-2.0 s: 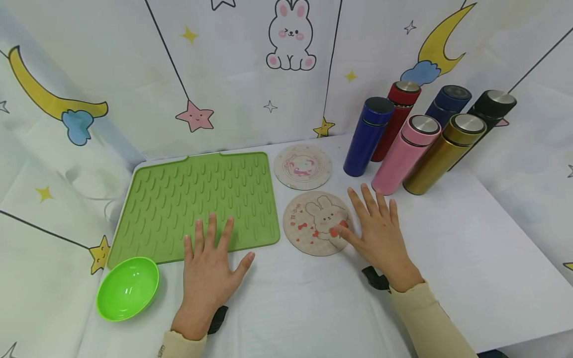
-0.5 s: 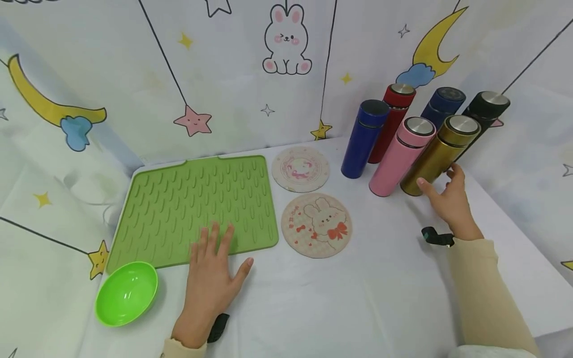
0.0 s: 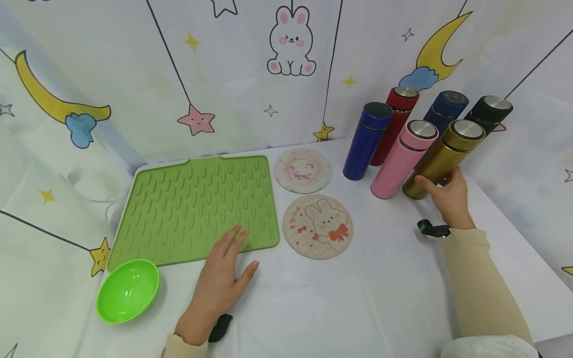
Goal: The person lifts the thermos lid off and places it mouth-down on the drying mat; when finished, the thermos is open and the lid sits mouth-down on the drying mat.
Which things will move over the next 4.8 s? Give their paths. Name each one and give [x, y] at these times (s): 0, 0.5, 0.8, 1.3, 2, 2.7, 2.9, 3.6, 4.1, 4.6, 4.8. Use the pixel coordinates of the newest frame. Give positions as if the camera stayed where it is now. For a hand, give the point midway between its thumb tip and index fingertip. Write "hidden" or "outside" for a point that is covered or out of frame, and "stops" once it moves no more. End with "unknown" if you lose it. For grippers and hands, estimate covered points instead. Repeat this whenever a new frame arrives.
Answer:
gold thermos body: [435, 167] [423, 208] [342, 254] [311, 246] [317, 213] [322, 235] [324, 222] [323, 263] [326, 229] [329, 219] [327, 221]
gold thermos lid: [465, 135] [458, 174] [359, 222] [286, 245] [283, 226] [292, 262] [288, 243] [298, 285] [298, 250] [291, 230] [278, 221]
left hand: [254, 248] [278, 255] [306, 234] [297, 242] [296, 221] [309, 258] [306, 240] [313, 281] [308, 247] [298, 225] [285, 216]
right hand: [433, 168] [418, 210] [343, 252] [308, 253] [319, 214] [320, 238] [325, 223] [321, 257] [325, 232] [328, 221] [336, 224]

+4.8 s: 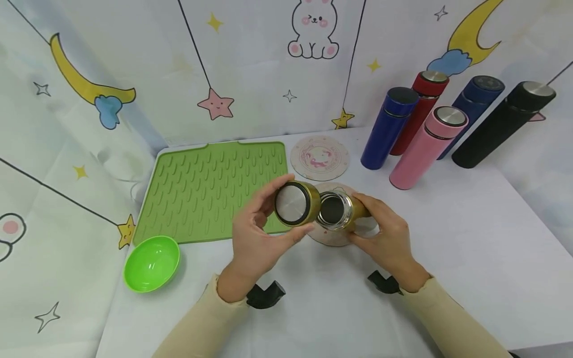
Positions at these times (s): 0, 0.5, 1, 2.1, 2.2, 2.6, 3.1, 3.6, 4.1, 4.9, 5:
gold thermos body: [344, 209] [413, 205] [492, 196] outside outside [566, 200] stops
gold thermos lid: [296, 203] [246, 163] [218, 157] [200, 166] [201, 165] [198, 166] [195, 171] stops
pink thermos body: [419, 157] [419, 157] [419, 157] [419, 157] [419, 157] [419, 157] [419, 157] [419, 157] [422, 155] [376, 202] [361, 219]
pink thermos lid: [447, 121] [447, 121] [447, 121] [447, 121] [447, 121] [447, 121] [447, 121] [447, 121] [448, 121] [401, 163] [381, 181]
left hand: [302, 201] [247, 155] [213, 153] [191, 163] [191, 163] [191, 162] [207, 145] [256, 192] [279, 219] [322, 204] [331, 200]
right hand: [353, 213] [402, 208] [467, 196] [544, 198] [545, 199] [554, 208] [501, 210] [450, 161] [420, 152] [373, 202] [358, 219]

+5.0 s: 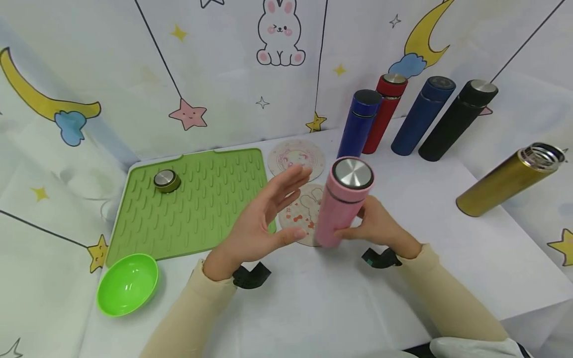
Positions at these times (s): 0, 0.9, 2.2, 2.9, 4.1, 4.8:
pink thermos body: [337, 216] [318, 248] [315, 246] hidden [318, 233] [307, 241]
pink thermos lid: [351, 178] [303, 228] [301, 255] [293, 267] [289, 228] [265, 217]
left hand: [305, 199] [311, 230] [306, 253] [310, 270] [298, 229] [273, 213]
right hand: [334, 217] [309, 248] [306, 253] [301, 270] [303, 232] [306, 238]

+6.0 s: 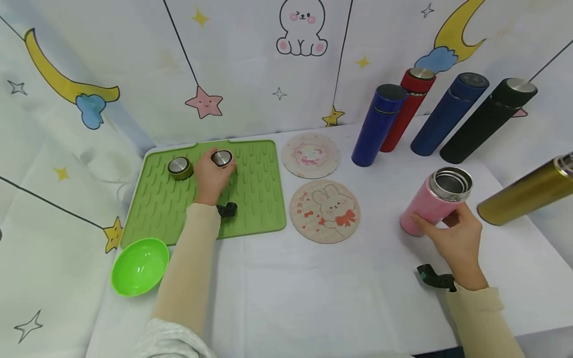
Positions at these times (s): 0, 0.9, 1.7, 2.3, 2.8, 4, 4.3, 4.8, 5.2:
pink thermos body: [432, 204] [524, 229] [546, 244] [543, 244] [521, 250] stops
pink thermos lid: [223, 160] [215, 160] [211, 158] [212, 158] [206, 160] stops
left hand: [226, 155] [216, 154] [211, 153] [214, 149] [241, 174] [260, 248] stops
right hand: [429, 204] [522, 224] [571, 238] outside [547, 245] [493, 144] [491, 133] [480, 127] [481, 129]

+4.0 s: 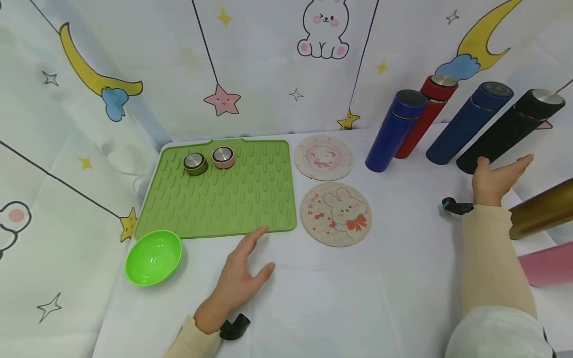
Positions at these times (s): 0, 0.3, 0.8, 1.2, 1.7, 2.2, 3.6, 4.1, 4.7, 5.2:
black thermos body: [499, 137] [499, 136] [498, 136] [498, 140] [493, 155] [436, 184] [322, 278] [339, 241] [343, 250] [343, 251]
black thermos lid: [542, 104] [542, 104] [537, 104] [537, 107] [543, 124] [486, 153] [309, 252] [310, 229] [316, 247] [314, 253]
left hand: [271, 246] [270, 246] [269, 245] [269, 244] [273, 244] [286, 235] [322, 260] [321, 234] [324, 250] [322, 256]
right hand: [515, 155] [512, 143] [501, 137] [502, 139] [495, 154] [434, 186] [321, 274] [331, 240] [335, 249] [334, 252]

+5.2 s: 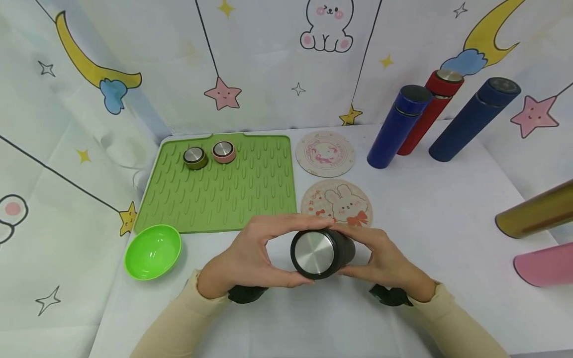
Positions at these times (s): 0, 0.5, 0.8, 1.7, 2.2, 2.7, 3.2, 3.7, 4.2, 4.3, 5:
black thermos body: [344, 250] [346, 232] [343, 251] [344, 236] [347, 228] [403, 199] [454, 181] [487, 168] [513, 161] [516, 161] [518, 160]
black thermos lid: [315, 254] [310, 236] [313, 257] [310, 235] [295, 210] [273, 166] [265, 155] stops
left hand: [323, 254] [318, 239] [323, 258] [319, 236] [303, 211] [280, 162] [269, 150] [268, 150] stops
right hand: [335, 250] [336, 235] [333, 253] [335, 239] [351, 233] [400, 206] [450, 184] [483, 171] [513, 162] [515, 162] [508, 182]

